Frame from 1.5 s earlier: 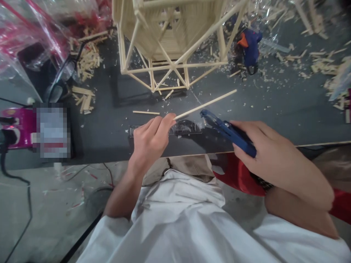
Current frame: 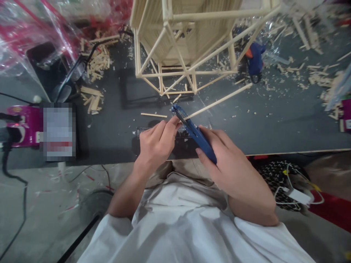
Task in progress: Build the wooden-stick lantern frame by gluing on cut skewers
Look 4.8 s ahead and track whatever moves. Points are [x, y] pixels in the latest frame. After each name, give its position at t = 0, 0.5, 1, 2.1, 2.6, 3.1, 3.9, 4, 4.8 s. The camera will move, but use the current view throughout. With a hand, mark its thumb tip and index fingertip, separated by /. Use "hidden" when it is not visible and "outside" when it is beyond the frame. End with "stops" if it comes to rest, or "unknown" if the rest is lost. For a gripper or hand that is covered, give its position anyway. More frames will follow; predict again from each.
blue cutting shears: [194, 133] [196, 133] [192, 126] [193, 131] [190, 142] [195, 152] [197, 154] [197, 153] [201, 153]
long wooden skewer: [216, 103] [217, 103] [204, 97] [204, 98] [217, 118] [224, 131] [229, 137] [233, 136] [229, 134]
left hand: [176, 126]/[179, 119] [177, 128]/[180, 119] [174, 124]/[176, 114] [172, 132]/[175, 121] [173, 161]/[177, 148] [176, 170]/[179, 147] [180, 172]/[184, 152] [179, 173]/[185, 153] [178, 169]/[184, 150]
right hand: [198, 148]/[193, 128] [201, 148]/[194, 127] [198, 141]/[197, 140] [197, 146]/[202, 147] [204, 162]/[204, 152] [202, 170]/[198, 162] [205, 176]/[201, 162] stops

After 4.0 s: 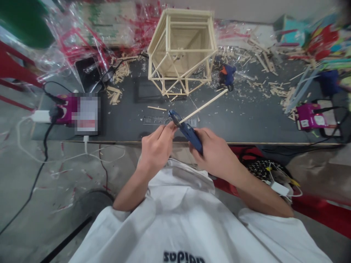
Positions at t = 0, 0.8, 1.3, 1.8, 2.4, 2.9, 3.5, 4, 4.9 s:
blue cutting shears: [186, 131] [189, 131] [184, 129] [186, 132] [190, 136] [190, 138] [189, 134] [187, 121] [217, 120]
long wooden skewer: [202, 107] [202, 108] [189, 107] [186, 113] [192, 115] [198, 115] [193, 115] [185, 109] hidden
left hand: [172, 130]/[177, 124] [172, 130]/[177, 123] [165, 127]/[172, 121] [170, 131]/[175, 126] [172, 134]/[177, 127] [171, 137]/[178, 130] [170, 134]/[176, 127] [172, 124]/[173, 127] [160, 117]/[163, 116]
right hand: [192, 145]/[190, 137] [192, 144]/[190, 139] [187, 138]/[188, 140] [190, 142]/[191, 142] [193, 145]/[193, 144] [195, 148]/[194, 144] [191, 143]/[193, 145] [188, 129]/[201, 139] [218, 126]/[225, 125]

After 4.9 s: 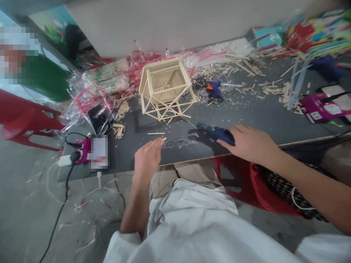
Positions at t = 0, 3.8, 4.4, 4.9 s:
blue cutting shears: [217, 134] [236, 119] stops
left hand: [160, 143]/[163, 140] [164, 108]/[163, 109] [163, 108]/[162, 110] [163, 107]/[162, 107]

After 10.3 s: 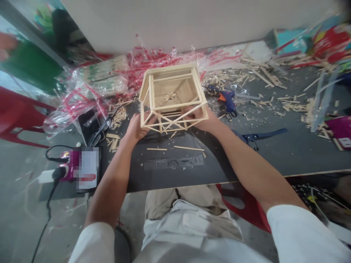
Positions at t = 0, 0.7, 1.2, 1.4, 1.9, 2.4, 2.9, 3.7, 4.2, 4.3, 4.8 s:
blue cutting shears: [252, 139] [252, 139] [249, 149] [250, 146] [211, 161] [199, 162] [198, 161] [192, 157] [195, 156] [195, 157] [249, 137]
short cut skewer piece: hidden [212, 142] [181, 151] [184, 155] [190, 153] [184, 156] [182, 155] hidden hidden hidden [180, 176]
left hand: [155, 117]/[156, 117] [190, 159]/[190, 157] [184, 157]/[188, 158] [188, 159]/[192, 159] [195, 156]/[194, 161] [191, 158]/[183, 167] [188, 157]/[185, 164] [183, 154]/[185, 162] [186, 157]/[186, 163] [187, 158]/[187, 164] [180, 183]/[186, 184]
right hand: [183, 116]/[182, 117] [225, 152]/[225, 155] [240, 157]/[242, 139] [250, 157]/[247, 133] [217, 171]/[206, 158] [205, 173]/[194, 154] [204, 173]/[194, 154] [200, 164]/[203, 167] [201, 163]/[208, 166] [201, 165]/[209, 168] [251, 147]/[258, 154]

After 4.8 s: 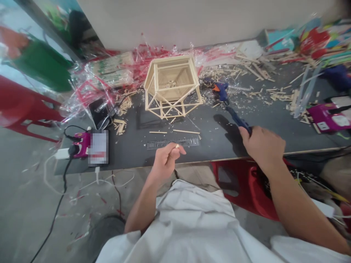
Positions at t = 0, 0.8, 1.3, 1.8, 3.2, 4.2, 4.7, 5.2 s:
blue cutting shears: [238, 121] [247, 122] stops
short cut skewer piece: [177, 147] [179, 127] [176, 126] [173, 127] [169, 122] [175, 125] [178, 129] [132, 62]
left hand: [177, 149]/[182, 156] [177, 127]/[178, 135] [175, 127]/[176, 137] [173, 127]/[172, 139] [167, 121]/[170, 129] [168, 130]/[174, 129] [169, 131]/[176, 131] [150, 56]/[138, 62]
right hand: [240, 129]/[247, 136] [185, 128]/[183, 129] [181, 125]/[178, 128] [177, 128]/[176, 128] [172, 126]/[168, 129] [172, 125]/[182, 125] [183, 127]/[191, 125] [224, 89]/[225, 84]

